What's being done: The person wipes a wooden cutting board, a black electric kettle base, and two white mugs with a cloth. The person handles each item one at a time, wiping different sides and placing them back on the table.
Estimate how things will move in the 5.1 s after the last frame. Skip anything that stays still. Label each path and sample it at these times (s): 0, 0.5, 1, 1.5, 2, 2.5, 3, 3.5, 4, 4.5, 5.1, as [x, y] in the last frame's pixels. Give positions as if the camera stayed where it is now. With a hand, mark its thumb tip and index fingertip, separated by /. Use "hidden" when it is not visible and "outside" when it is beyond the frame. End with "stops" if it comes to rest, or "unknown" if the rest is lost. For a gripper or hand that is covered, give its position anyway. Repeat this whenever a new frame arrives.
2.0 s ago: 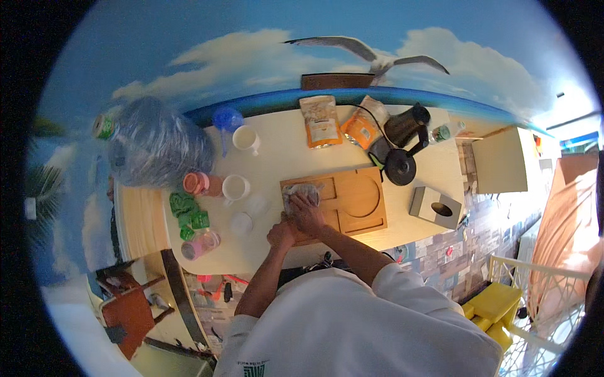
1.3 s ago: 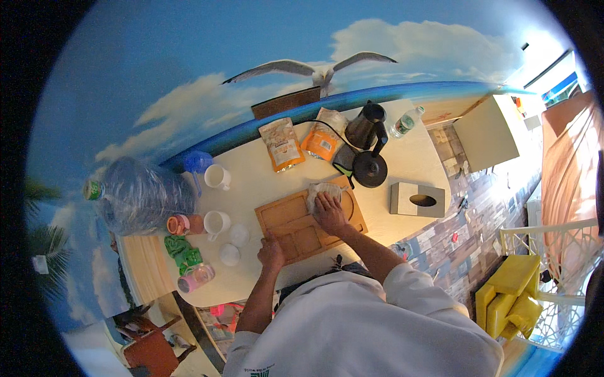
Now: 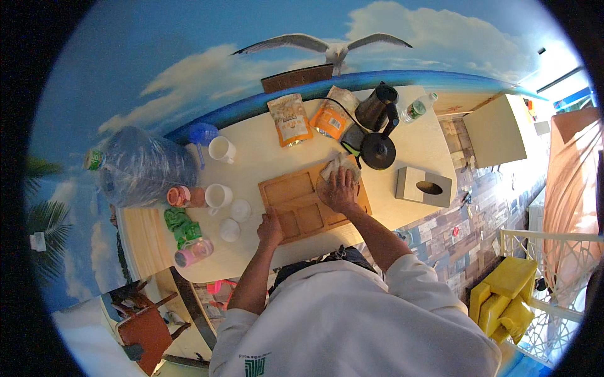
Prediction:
wooden cutting board: [314, 200] [314, 200] [314, 200] [295, 199] [327, 192] [342, 205] [335, 214] [337, 193] [334, 209] [330, 214] [345, 186]
grey wiping cloth: [340, 170] [329, 200] [360, 196] [345, 217] [367, 179] [387, 195] [353, 179] [311, 242] [354, 178] [364, 174] [319, 219]
left hand: [276, 227]/[269, 208] [282, 227]/[269, 215] [278, 222]/[269, 224] [253, 212]/[242, 211] [304, 219]/[292, 208] [326, 238]/[314, 224] [327, 236]/[316, 220] [316, 230]/[310, 225] [325, 235]/[316, 218] [324, 235]/[315, 218] [320, 240]/[313, 235]
right hand: [324, 193]/[334, 173] [330, 208]/[331, 197] [363, 202]/[368, 201] [348, 212]/[350, 214] [384, 173]/[362, 174] [381, 194]/[386, 186] [361, 194]/[357, 179] [307, 274]/[295, 256] [334, 203]/[333, 187] [335, 216]/[336, 204] [322, 249]/[318, 243]

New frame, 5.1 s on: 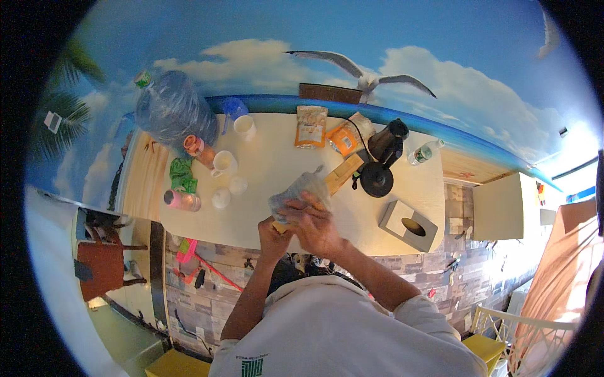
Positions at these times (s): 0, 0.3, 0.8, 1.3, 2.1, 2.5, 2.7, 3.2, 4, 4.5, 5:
wooden cutting board: [333, 183] [339, 177] [326, 188] [314, 194] [315, 196] [331, 192] [329, 185] [319, 190] [309, 197] [302, 200] [302, 200]
grey wiping cloth: [300, 196] [311, 192] [286, 207] [343, 157] [335, 156] [286, 179] [268, 200] [286, 196] [264, 211] [343, 167] [342, 165]
left hand: [295, 224]/[292, 218] [295, 224]/[292, 215] [292, 223]/[286, 206] [293, 218]/[290, 203] [299, 226]/[292, 205] [301, 213]/[287, 202] [279, 219]/[270, 210] [268, 225]/[264, 219] stops
right hand: [293, 224]/[291, 215] [285, 235]/[289, 200] [279, 246]/[273, 215] [325, 179]/[330, 157] [352, 151]/[348, 150] [296, 182]/[302, 173] [269, 206]/[275, 200] [284, 216]/[283, 197] [262, 234]/[257, 214] [322, 192]/[337, 162] [324, 187]/[336, 162]

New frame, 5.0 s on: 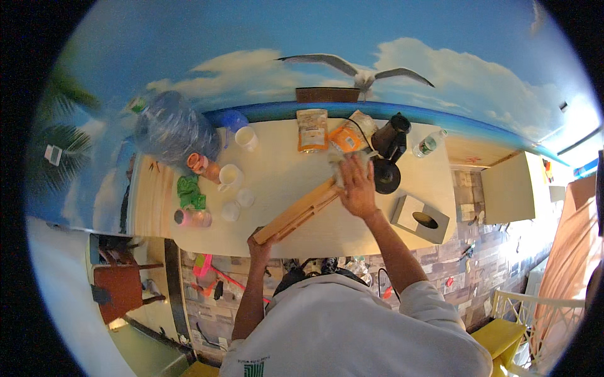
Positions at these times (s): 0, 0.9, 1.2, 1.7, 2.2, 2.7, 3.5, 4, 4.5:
wooden cutting board: [311, 205] [298, 214] [305, 206] [317, 205] [305, 200] [307, 184] [309, 184] [298, 198] [300, 197]
grey wiping cloth: [346, 167] [301, 195] [342, 163] [357, 161] [298, 177] [255, 208] [264, 211] [314, 158] [325, 153]
left hand: [276, 233]/[272, 229] [278, 232]/[273, 229] [278, 233]/[273, 228] [284, 237]/[276, 223] [298, 216]/[291, 203] [283, 218]/[274, 205] [280, 212]/[278, 202] [287, 217]/[282, 202] [287, 221]/[280, 206]
right hand: [331, 190]/[340, 164] [297, 215]/[295, 197] [334, 177]/[337, 162] [369, 153]/[363, 155] [302, 173]/[311, 175] [258, 231]/[248, 215] [267, 234]/[260, 214] [306, 182]/[306, 166] [316, 170]/[316, 158]

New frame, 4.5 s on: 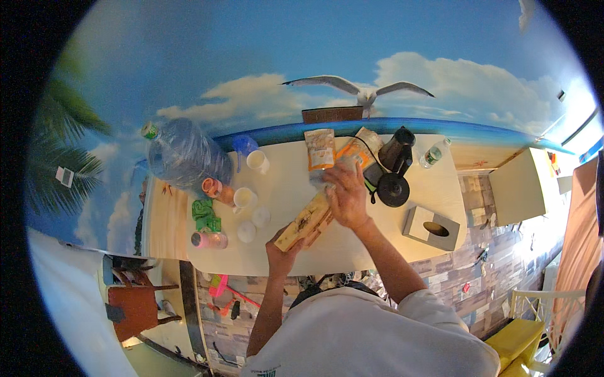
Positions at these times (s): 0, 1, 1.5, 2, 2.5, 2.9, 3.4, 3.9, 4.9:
wooden cutting board: [314, 216] [328, 217] [336, 219] [338, 216] [333, 218] [320, 226] [317, 229] [325, 225] [328, 239]
grey wiping cloth: [335, 172] [267, 238] [287, 242] [310, 224] [288, 239] [342, 202] [336, 207] [366, 179] [360, 240]
left hand: [303, 239]/[295, 225] [293, 243]/[283, 236] [295, 251]/[291, 245] [297, 250]/[294, 243] [290, 251]/[286, 242] [293, 250]/[289, 240] [293, 250]/[288, 241] [293, 251]/[288, 242] [296, 258]/[299, 254]
right hand: [328, 190]/[327, 178] [271, 255]/[263, 241] [288, 259]/[281, 244] [306, 243]/[302, 224] [282, 266]/[275, 246] [329, 222]/[328, 204] [322, 225]/[322, 209] [356, 187]/[358, 179] [351, 252]/[351, 236]

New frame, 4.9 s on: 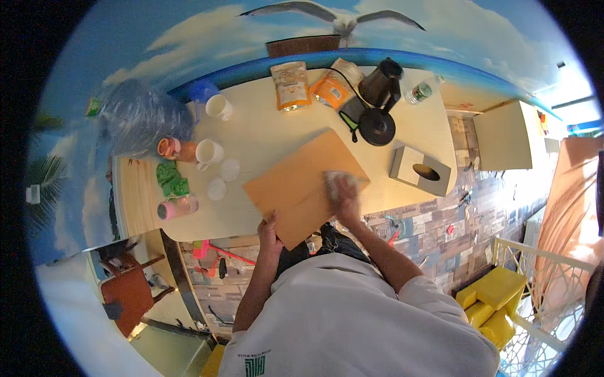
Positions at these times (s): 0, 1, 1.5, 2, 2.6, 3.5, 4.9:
wooden cutting board: [305, 187] [294, 184] [295, 187] [295, 189] [290, 184] [290, 183] [283, 191]
grey wiping cloth: [341, 185] [293, 180] [288, 163] [281, 151] [253, 199] [335, 151] [296, 184]
left hand: [272, 213]/[275, 207] [271, 219]/[267, 212] [274, 222]/[268, 216] [274, 220]/[268, 213] [240, 219]/[258, 203] [242, 217]/[258, 204] [239, 229]/[253, 210]
right hand: [332, 199]/[331, 181] [284, 198]/[281, 179] [280, 180]/[276, 160] [268, 166]/[269, 147] [262, 225]/[247, 214] [325, 164]/[326, 147] [297, 208]/[288, 190]

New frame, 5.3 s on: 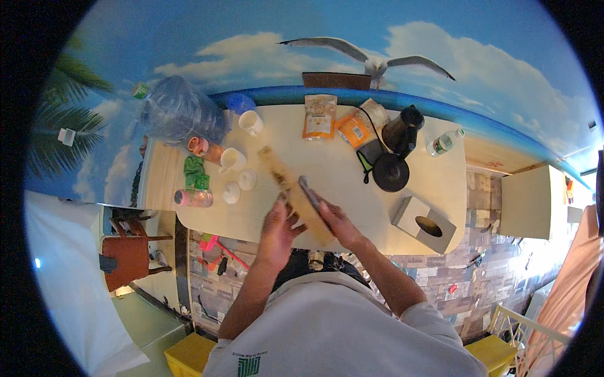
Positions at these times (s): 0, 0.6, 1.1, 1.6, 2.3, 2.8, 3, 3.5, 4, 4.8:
wooden cutting board: [296, 196] [328, 202] [330, 204] [304, 213] [296, 205] stops
grey wiping cloth: [310, 194] [376, 235] [379, 240] [357, 237] [386, 194] [359, 202] [340, 203] [339, 189] [293, 186] [320, 205]
black round kettle base: [391, 172] [391, 172] [391, 172] [391, 172] [391, 171] [356, 181] [334, 182] [286, 198] [288, 200] [307, 214]
left hand: [277, 205]/[292, 192] [313, 233]/[306, 222] [286, 206]/[277, 193] [269, 222]/[266, 213] [323, 204]/[320, 198] [330, 194]/[335, 198] [324, 178]/[338, 184] [278, 182]/[297, 184] [286, 179]/[302, 176] [308, 183]/[322, 186]
right hand: [321, 203]/[312, 192] [377, 218]/[371, 214] [375, 227]/[372, 225] [356, 225]/[356, 228] [389, 179]/[401, 172] [363, 184]/[372, 185] [342, 188]/[352, 193] [354, 182]/[349, 183] [295, 204]/[297, 187] [320, 208]/[324, 205]

